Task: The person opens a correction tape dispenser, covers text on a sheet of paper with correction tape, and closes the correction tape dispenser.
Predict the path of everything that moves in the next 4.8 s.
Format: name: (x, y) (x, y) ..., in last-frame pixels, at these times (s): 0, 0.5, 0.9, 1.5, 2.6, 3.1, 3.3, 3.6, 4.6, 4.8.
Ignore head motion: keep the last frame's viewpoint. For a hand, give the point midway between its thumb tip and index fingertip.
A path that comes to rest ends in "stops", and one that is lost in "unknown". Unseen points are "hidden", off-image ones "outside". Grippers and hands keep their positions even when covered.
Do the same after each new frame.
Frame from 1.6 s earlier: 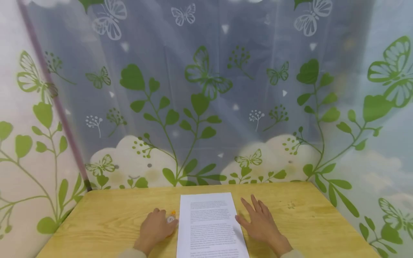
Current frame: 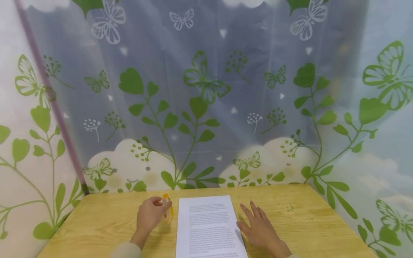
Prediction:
orange and clear correction tape dispenser: (168, 206) (170, 204) (180, 208) (197, 210) (213, 215) (215, 217) (215, 217) (216, 216) stops
left hand: (169, 198) (171, 195) (178, 198) (191, 202) (211, 209) (212, 210) (211, 210) (200, 205) (209, 213) (209, 214)
right hand: (238, 209) (238, 208) (237, 205) (233, 203) (218, 201) (217, 203) (216, 204) (220, 203) stops

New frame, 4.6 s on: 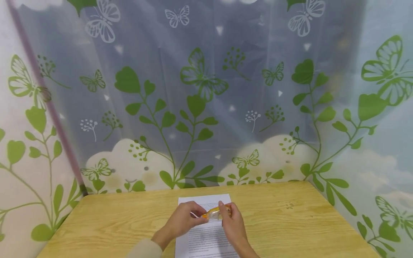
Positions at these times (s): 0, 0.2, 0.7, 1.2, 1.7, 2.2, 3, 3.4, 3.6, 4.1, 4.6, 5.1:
orange and clear correction tape dispenser: (216, 213) (216, 213) (216, 215) (217, 216) (217, 216) (219, 214) (228, 215) (228, 215) (229, 215) (227, 211) (211, 213) (203, 216)
left hand: (208, 213) (208, 213) (208, 218) (210, 219) (212, 218) (205, 214) (187, 219) (186, 222) (186, 224) unknown
right hand: (220, 200) (220, 200) (221, 202) (223, 202) (223, 203) (225, 203) (233, 203) (234, 204) (234, 204) (232, 200) (207, 204) (198, 211)

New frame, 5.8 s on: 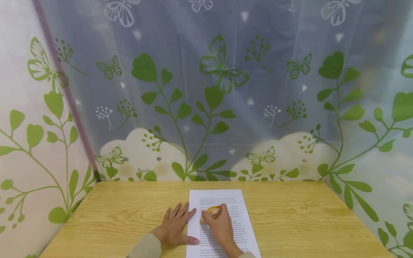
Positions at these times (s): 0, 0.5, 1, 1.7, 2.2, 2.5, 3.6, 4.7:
orange and clear correction tape dispenser: (213, 212) (211, 212) (211, 212) (216, 212) (220, 212) (223, 212) (235, 212) (246, 212)
right hand: (208, 207) (207, 207) (208, 207) (213, 207) (216, 207) (219, 207) (230, 207) (240, 207)

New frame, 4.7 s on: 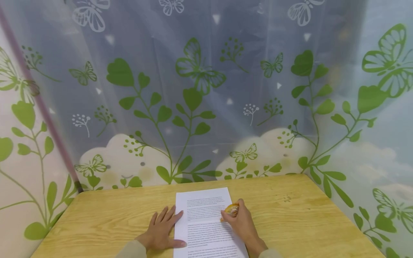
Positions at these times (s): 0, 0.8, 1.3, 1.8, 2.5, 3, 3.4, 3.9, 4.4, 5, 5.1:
orange and clear correction tape dispenser: (232, 210) (235, 210) (238, 211) (237, 207) (221, 203) (211, 206) (212, 207) (210, 209) (209, 211) stops
left hand: (185, 221) (185, 221) (185, 221) (184, 211) (193, 205) (209, 209) (210, 211) (205, 213) (200, 213) (198, 211) (197, 210)
right hand: (226, 205) (228, 205) (232, 202) (241, 196) (228, 190) (218, 194) (219, 196) (217, 197) (216, 199) stops

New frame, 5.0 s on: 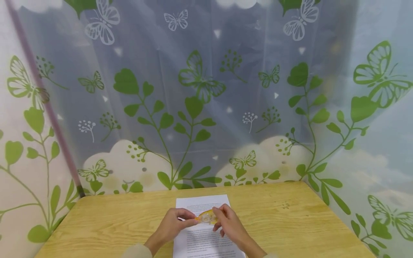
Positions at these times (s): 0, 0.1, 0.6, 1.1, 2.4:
orange and clear correction tape dispenser: (207, 217) (207, 217) (204, 214) (204, 214) (185, 206)
left hand: (198, 215) (197, 214) (195, 207) (201, 210) (184, 198)
right hand: (215, 206) (214, 206) (213, 205) (211, 205) (217, 195)

